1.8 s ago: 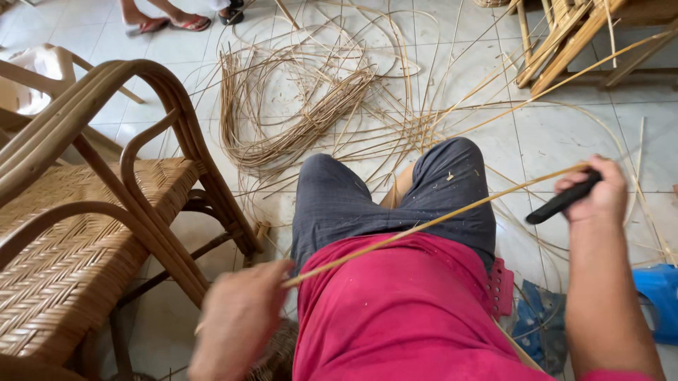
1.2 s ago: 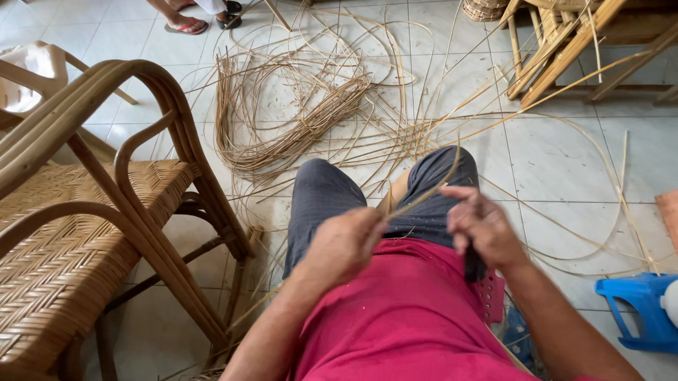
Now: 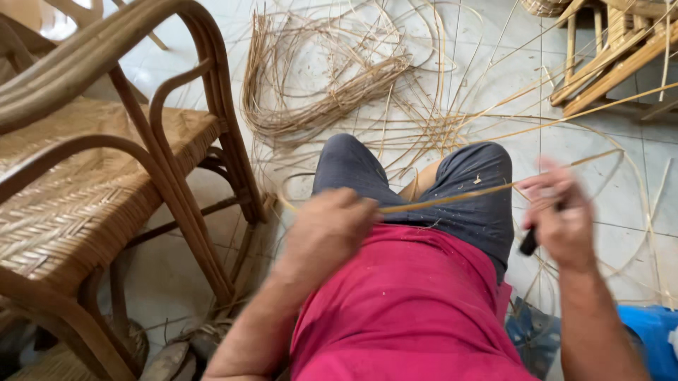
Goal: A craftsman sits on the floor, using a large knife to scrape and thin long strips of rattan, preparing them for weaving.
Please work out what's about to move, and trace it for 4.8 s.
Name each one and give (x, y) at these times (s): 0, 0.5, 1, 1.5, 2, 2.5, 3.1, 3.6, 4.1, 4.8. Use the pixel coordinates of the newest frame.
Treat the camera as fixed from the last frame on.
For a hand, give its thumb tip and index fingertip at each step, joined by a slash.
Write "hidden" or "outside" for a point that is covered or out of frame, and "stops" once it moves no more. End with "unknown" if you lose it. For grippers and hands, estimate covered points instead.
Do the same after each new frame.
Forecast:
large black-handled knife: (542, 220) (440, 218) (554, 217) outside (507, 219) (479, 232) (448, 227) (449, 222) (447, 226) (465, 226)
long thin rattan strip: (466, 196) (419, 242) (430, 194) (382, 187) (273, 128) (389, 193) (412, 210) (410, 208) (410, 212) (420, 189)
left hand: (378, 217)/(364, 222) (376, 259)/(374, 248) (317, 247)/(309, 258) (297, 212)/(277, 238) (269, 201)/(246, 266) (494, 297)/(474, 293) (504, 329)/(499, 317) (500, 305)/(502, 301) (498, 307)/(495, 305) (489, 289)/(498, 288)
right hand: (533, 186)/(535, 180) (438, 236)/(452, 240) (545, 186)/(541, 166) outside (508, 213)/(474, 215) (469, 241)/(453, 245) (448, 246)/(445, 252) (461, 232)/(451, 242) (440, 240)/(439, 253) (459, 225)/(453, 240)

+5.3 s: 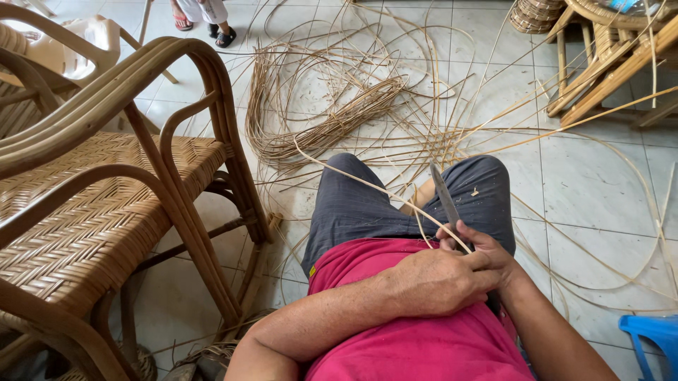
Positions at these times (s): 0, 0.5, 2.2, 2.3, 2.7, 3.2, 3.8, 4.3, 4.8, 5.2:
large black-handled knife: (460, 231) (460, 229) (460, 231) (459, 232) (454, 228) (449, 199) (462, 237) (462, 235) (464, 236) (428, 228)
long thin rattan strip: (418, 211) (417, 207) (410, 224) (408, 225) (404, 220) (383, 194) (311, 155) (251, 122) (256, 106) (261, 94)
left hand: (485, 287)/(494, 280) (488, 287)/(489, 281) (528, 273)/(538, 261) (530, 288)/(578, 281) (534, 267)/(564, 243) (502, 287)/(521, 258) (367, 91)/(352, 70) (228, 56)/(200, 55) (213, 69)/(212, 73) (232, 75)/(231, 78)
right hand: (458, 223)/(440, 238) (459, 223)/(441, 236) (461, 226)/(440, 236) (459, 226)/(439, 237) (456, 224)/(434, 229) (462, 228)/(441, 231) (462, 228)/(442, 235) (461, 228)/(441, 235) (462, 228)/(442, 234) (420, 228)/(406, 236)

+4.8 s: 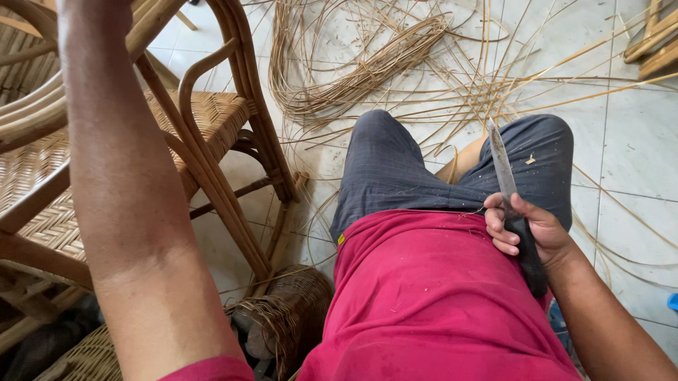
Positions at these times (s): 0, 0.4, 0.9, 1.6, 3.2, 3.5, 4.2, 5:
large black-handled knife: (514, 208) (473, 198) (324, 60) (300, 40) hidden outside (423, 98) (523, 148)
long thin rattan strip: (280, 55) (285, 38) (288, 49) (274, 60) outside (18, 19) (204, 133) (265, 192)
left hand: (229, 8)/(228, 14) (251, 15)/(250, 19) (286, 57)/(291, 29) (118, 104)/(109, 100) outside outside/(40, 40) (260, 192)/(279, 194) (343, 290)/(355, 277)
right hand: (513, 199)/(488, 205) (464, 198)/(446, 206) (296, 52)/(291, 36) (285, 54)/(283, 51) unknown

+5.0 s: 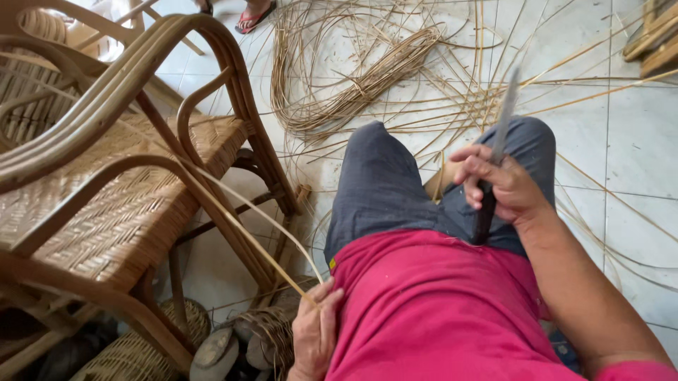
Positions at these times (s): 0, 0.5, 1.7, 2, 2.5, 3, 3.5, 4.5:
large black-handled knife: (496, 164) (545, 191) (516, 228) (492, 229) stops
long thin rattan strip: (254, 212) (265, 208) (250, 212) (249, 211) (246, 219) (252, 216) (241, 208) (206, 203)
left hand: (328, 303)/(341, 290) (328, 290)/(316, 261) (325, 274)/(304, 250) (321, 268)/(315, 250) (333, 291)/(327, 279) (332, 283)/(317, 267) (311, 263)/(303, 254) (221, 243)/(233, 225)
right hand: (469, 162)/(452, 160) (545, 167)/(521, 168) (504, 219)/(472, 222) (472, 229)/(451, 228) (474, 226)/(454, 223) stops

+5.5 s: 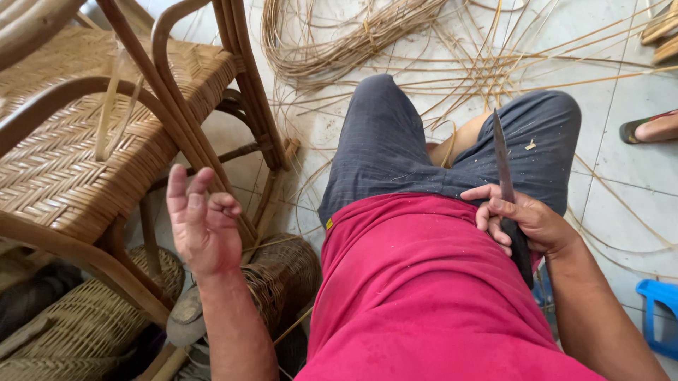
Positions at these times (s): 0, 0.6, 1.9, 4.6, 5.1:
large black-handled knife: (509, 201) (504, 161) (508, 98) (434, 105) (483, 99)
long thin rattan strip: hidden hidden (459, 175) (376, 116) (317, 172)
left hand: (198, 196)/(180, 170) (334, 130)/(330, 110) (454, 171)/(451, 175) outside (425, 95)/(434, 81)
right hand: (490, 205)/(464, 199) (500, 159)/(467, 156) (502, 85)/(485, 88) (424, 107)/(423, 112) (470, 92)/(456, 97)

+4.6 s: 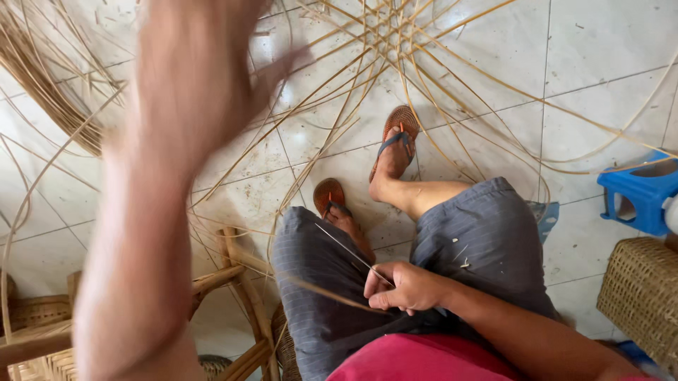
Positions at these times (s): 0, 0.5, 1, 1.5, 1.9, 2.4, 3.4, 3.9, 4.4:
large black-handled knife: (376, 275) (428, 254) (437, 255) (418, 238) (414, 226) (407, 220) (350, 245) (399, 367) outside
long thin rattan strip: (318, 291) (333, 336) stops
tied bundle of rattan strips: (74, 122) (74, 122) (74, 122) (176, 121) (176, 117) (156, 124) (211, 294) (222, 329) (212, 284)
long thin rattan strip: hidden hidden hidden hidden hidden hidden (292, 233) outside (518, 306)
left hand: (306, 53)/outside (374, 346)/(370, 300) (309, 174)/(300, 144) (276, 43)/(258, 40) (242, 62)/(227, 37) (215, 73)/(213, 58) (260, 265)/(234, 236) (288, 257)/(275, 227) (260, 234)/(239, 224)
right hand: (370, 302)/(371, 296) (410, 254)/(396, 253) (423, 250)/(405, 247) (403, 235)/(392, 238) (400, 229)/(390, 231) (396, 227)/(384, 224) (318, 245)/(316, 229) outside/(366, 365) outside

